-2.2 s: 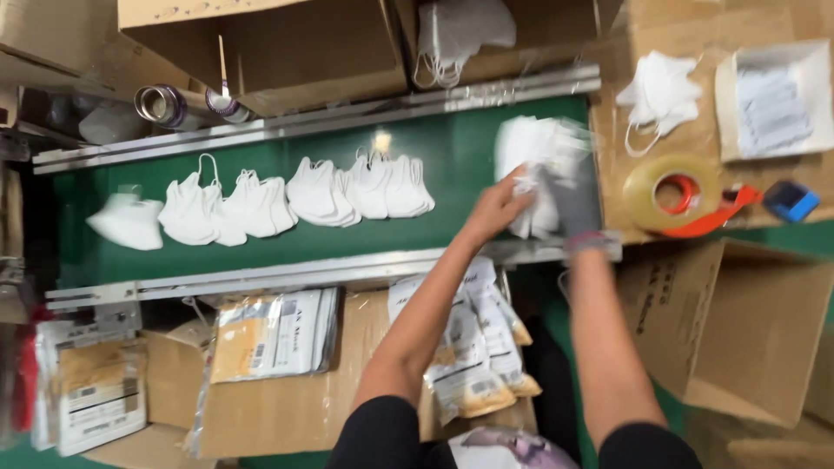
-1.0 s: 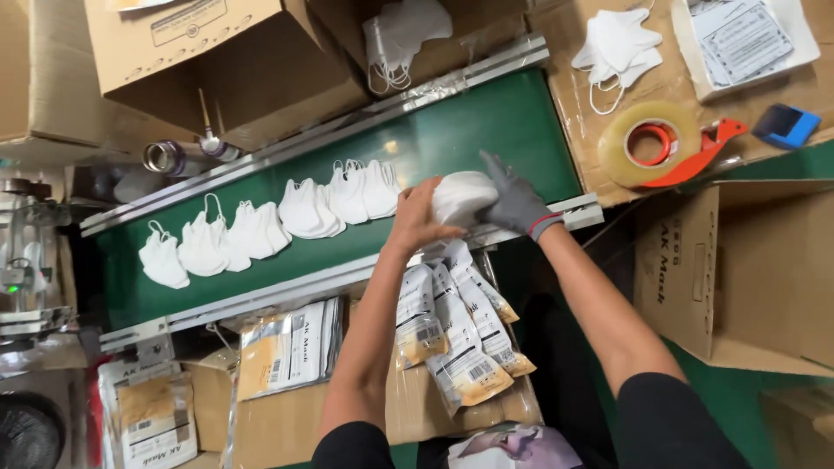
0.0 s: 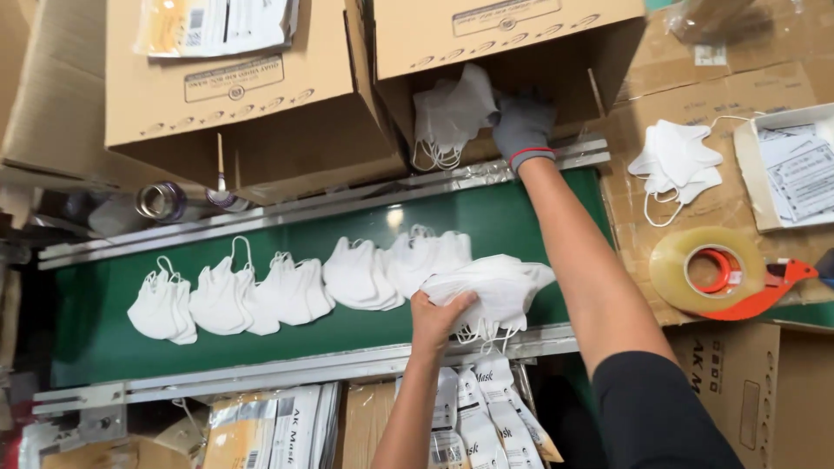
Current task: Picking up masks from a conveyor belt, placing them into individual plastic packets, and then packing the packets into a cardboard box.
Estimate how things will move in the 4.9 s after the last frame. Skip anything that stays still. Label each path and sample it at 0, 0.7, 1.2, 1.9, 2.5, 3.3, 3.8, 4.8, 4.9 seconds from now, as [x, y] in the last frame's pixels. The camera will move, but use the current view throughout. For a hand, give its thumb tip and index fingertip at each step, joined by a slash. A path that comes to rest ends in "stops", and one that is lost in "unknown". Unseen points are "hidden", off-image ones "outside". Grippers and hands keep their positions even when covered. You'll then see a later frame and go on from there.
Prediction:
stack of white masks: [487, 292] [518, 314] [519, 308] [526, 293] [561, 308] [317, 400] [308, 428] hidden hidden
white and orange plastic mask packet: [265, 430] [265, 430] [265, 430] [265, 430] [265, 430] [268, 423] outside outside outside
left hand: [474, 296]/[464, 281] [497, 325]/[485, 282] [488, 306]/[478, 282] [530, 304]/[529, 271] [293, 438]/[296, 441] [315, 386]/[318, 384] [308, 459]/[288, 452] outside outside
right hand: [496, 113]/[510, 99] [586, 299]/[562, 292] [607, 290]/[592, 277] [528, 311]/[528, 263] [564, 317]/[567, 285] [323, 404]/[323, 382] [315, 424]/[317, 410] [405, 420]/[395, 397] [404, 436]/[398, 413]

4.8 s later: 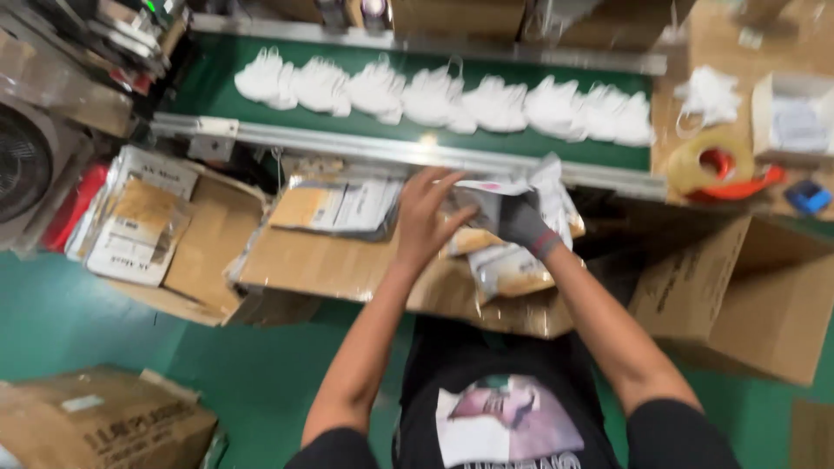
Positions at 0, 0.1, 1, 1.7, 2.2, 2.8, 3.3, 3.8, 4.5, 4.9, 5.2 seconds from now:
stack of white masks: [618, 115] [618, 115] [684, 92] [629, 50] [566, 119] [549, 79] [558, 113] [569, 111] [579, 114] [568, 124] [681, 72]
white and orange plastic mask packet: [485, 215] [473, 210] [439, 239] stops
left hand: [467, 208]/[465, 193] [468, 194]/[466, 180] [592, 150]/[591, 122] [559, 28]/[559, 25] [530, 131]/[504, 125] [547, 128]/[545, 109] [551, 124]/[542, 109] [553, 147]/[557, 103] [562, 135]/[561, 113] [563, 148]/[563, 120] [533, 147]/[524, 135]
right hand: [474, 211]/[473, 190] [478, 210]/[478, 193] [671, 149]/[685, 113] [629, 87]/[636, 76] [565, 125]/[583, 117] [569, 101]/[574, 92] [577, 133]/[604, 110] [576, 135]/[604, 78] [577, 138]/[588, 90] [561, 146]/[571, 108] [582, 141]/[600, 119]

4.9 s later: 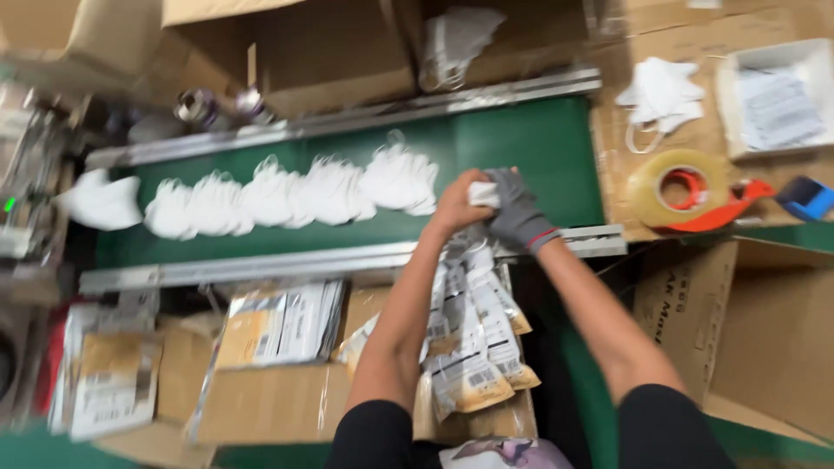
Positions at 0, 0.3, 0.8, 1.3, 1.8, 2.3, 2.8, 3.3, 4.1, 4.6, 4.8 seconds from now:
stack of white masks: [483, 195] [596, 121] [444, 234] [350, 292] [332, 310] [324, 330] hidden hidden hidden hidden hidden
stack of white masks: [400, 180] [400, 180] [400, 180] [400, 180] [400, 180] [400, 180] [400, 180] [400, 180] [400, 180] [520, 140] [466, 161]
white and orange plastic mask packet: [279, 327] [279, 327] [279, 327] [217, 356] [236, 358] [264, 322] [271, 335] [292, 427] [383, 374] [385, 365] [385, 365]
left hand: [489, 215]/[481, 184] [448, 237]/[434, 225] [320, 305]/[321, 303] [287, 319]/[285, 312] [297, 326]/[290, 325] [261, 350]/[245, 345] [308, 336]/[323, 305] [302, 366]/[299, 360] [360, 314]/[339, 301] [405, 208]/[399, 192] [425, 198]/[420, 189]
right hand: [485, 214]/[485, 172] [506, 205]/[522, 174] [451, 232]/[450, 212] [354, 291]/[354, 274] [336, 304]/[338, 293] [321, 324]/[327, 298] [335, 315]/[329, 296] [341, 349]/[343, 339] [541, 214]/[553, 210] [511, 155]/[536, 144] [480, 166]/[503, 147]

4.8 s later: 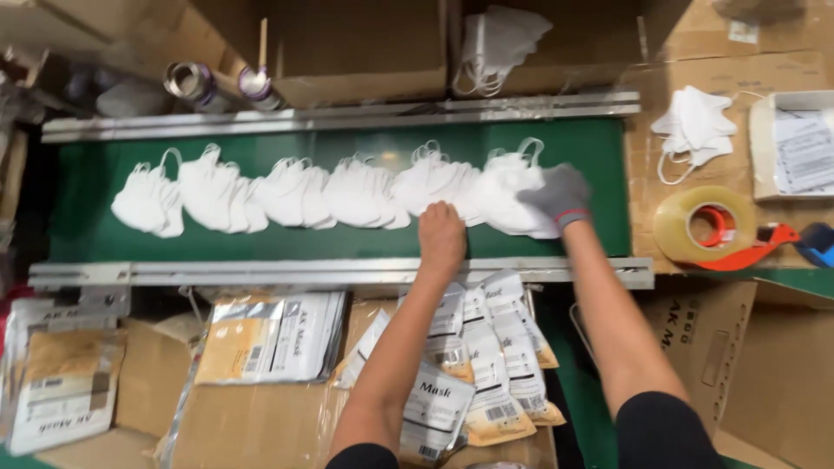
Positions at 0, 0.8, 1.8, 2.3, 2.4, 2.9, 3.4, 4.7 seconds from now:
stack of white masks: [517, 193] [537, 199] [423, 216] [404, 228] [412, 233] [382, 283] [321, 310] hidden
white and orange plastic mask packet: [268, 339] [268, 339] [268, 339] [268, 339] [268, 339] [268, 348] [266, 340] [340, 396]
left hand: [457, 222]/[452, 212] [480, 210]/[449, 185] [414, 224]/[386, 200] [429, 242]/[405, 206] [435, 242]/[409, 213] [310, 334]/[309, 334] [316, 322]/[315, 318] [316, 380]/[305, 367]
right hand: [518, 192]/[543, 174] [544, 193]/[563, 164] [438, 236]/[442, 192] [410, 251]/[413, 199] [421, 247]/[421, 201] [404, 271]/[406, 250] [352, 301]/[346, 290] [363, 347]/[369, 339]

